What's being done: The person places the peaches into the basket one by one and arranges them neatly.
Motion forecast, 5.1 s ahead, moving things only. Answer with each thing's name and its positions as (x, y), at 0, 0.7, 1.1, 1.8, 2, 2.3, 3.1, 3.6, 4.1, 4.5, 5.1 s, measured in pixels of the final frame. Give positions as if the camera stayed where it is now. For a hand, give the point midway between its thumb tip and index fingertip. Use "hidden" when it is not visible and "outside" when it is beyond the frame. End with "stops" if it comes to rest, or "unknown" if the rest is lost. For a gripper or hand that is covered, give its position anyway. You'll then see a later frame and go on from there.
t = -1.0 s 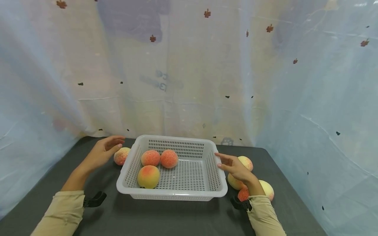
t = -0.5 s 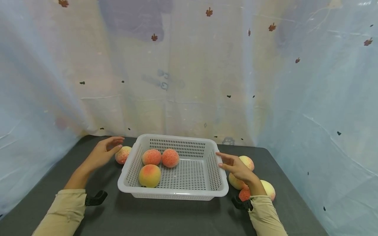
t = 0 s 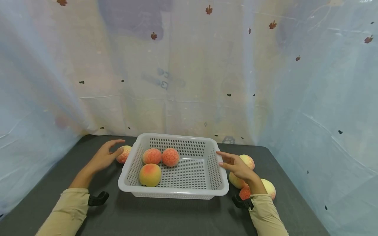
speckled red-orange peach: (124, 154) (124, 154) (124, 154) (123, 151) (121, 152) (121, 151) (122, 137) (127, 136) (136, 137) (143, 138) (155, 144)
left hand: (121, 145) (123, 150) (123, 152) (118, 152) (116, 152) (116, 150) (117, 134) (122, 132) (133, 135) (140, 135) (153, 141)

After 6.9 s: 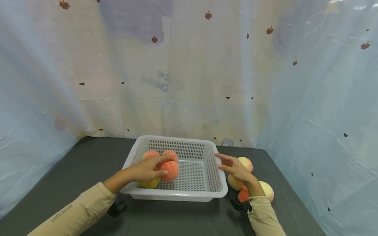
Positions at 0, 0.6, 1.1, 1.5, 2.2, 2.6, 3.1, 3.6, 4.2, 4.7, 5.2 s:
speckled red-orange peach: (169, 170) (170, 179) (169, 182) stops
left hand: (169, 167) (171, 175) (170, 180) (170, 181) (169, 181) (168, 176) (162, 165) (157, 155) (139, 146) (130, 145) (133, 153)

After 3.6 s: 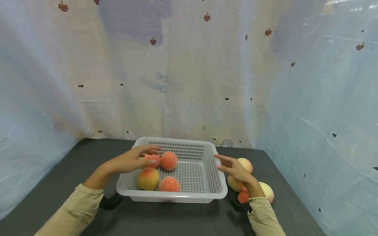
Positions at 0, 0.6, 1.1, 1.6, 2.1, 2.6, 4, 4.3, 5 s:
left hand: (157, 156) (139, 148) (130, 147) (132, 155) stops
right hand: (214, 162) (214, 162) (214, 161) (214, 162) (216, 160) (218, 159) (248, 163) (258, 172) (264, 189)

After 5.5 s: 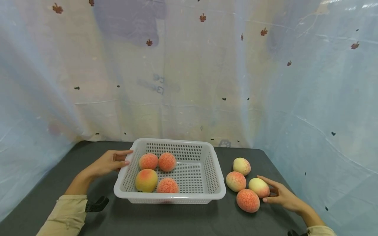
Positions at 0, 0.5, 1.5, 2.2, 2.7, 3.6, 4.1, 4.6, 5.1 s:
pale yellow and red peach: (259, 188) (260, 184) (258, 170) (245, 165) (235, 162) (212, 164) (200, 167) (192, 169) (189, 170)
right hand: (258, 187) (259, 182) (257, 168) (245, 163) (234, 160) (211, 162) (197, 166) (189, 167) (184, 169)

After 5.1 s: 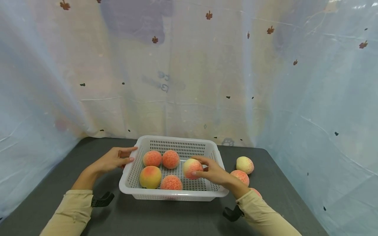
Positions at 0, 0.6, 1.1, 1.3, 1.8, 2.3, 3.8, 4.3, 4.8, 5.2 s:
pale yellow and red peach: (193, 168) (186, 170) (182, 170) (179, 172) stops
right hand: (188, 167) (182, 167) (180, 167) (179, 168) (179, 169) (181, 166) (205, 153) (218, 150) (229, 152) (237, 160)

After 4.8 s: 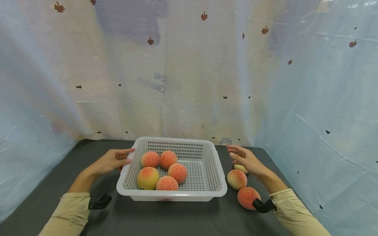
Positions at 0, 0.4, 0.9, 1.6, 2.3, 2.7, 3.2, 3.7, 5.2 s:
speckled red-orange peach: (249, 198) (249, 198) (249, 198) (249, 198) (249, 197) (249, 195) (246, 186) (240, 173) (204, 149)
right hand: (227, 152) (235, 160) (244, 168) (249, 188) (248, 194) (248, 192) (247, 183) (240, 170) (204, 145)

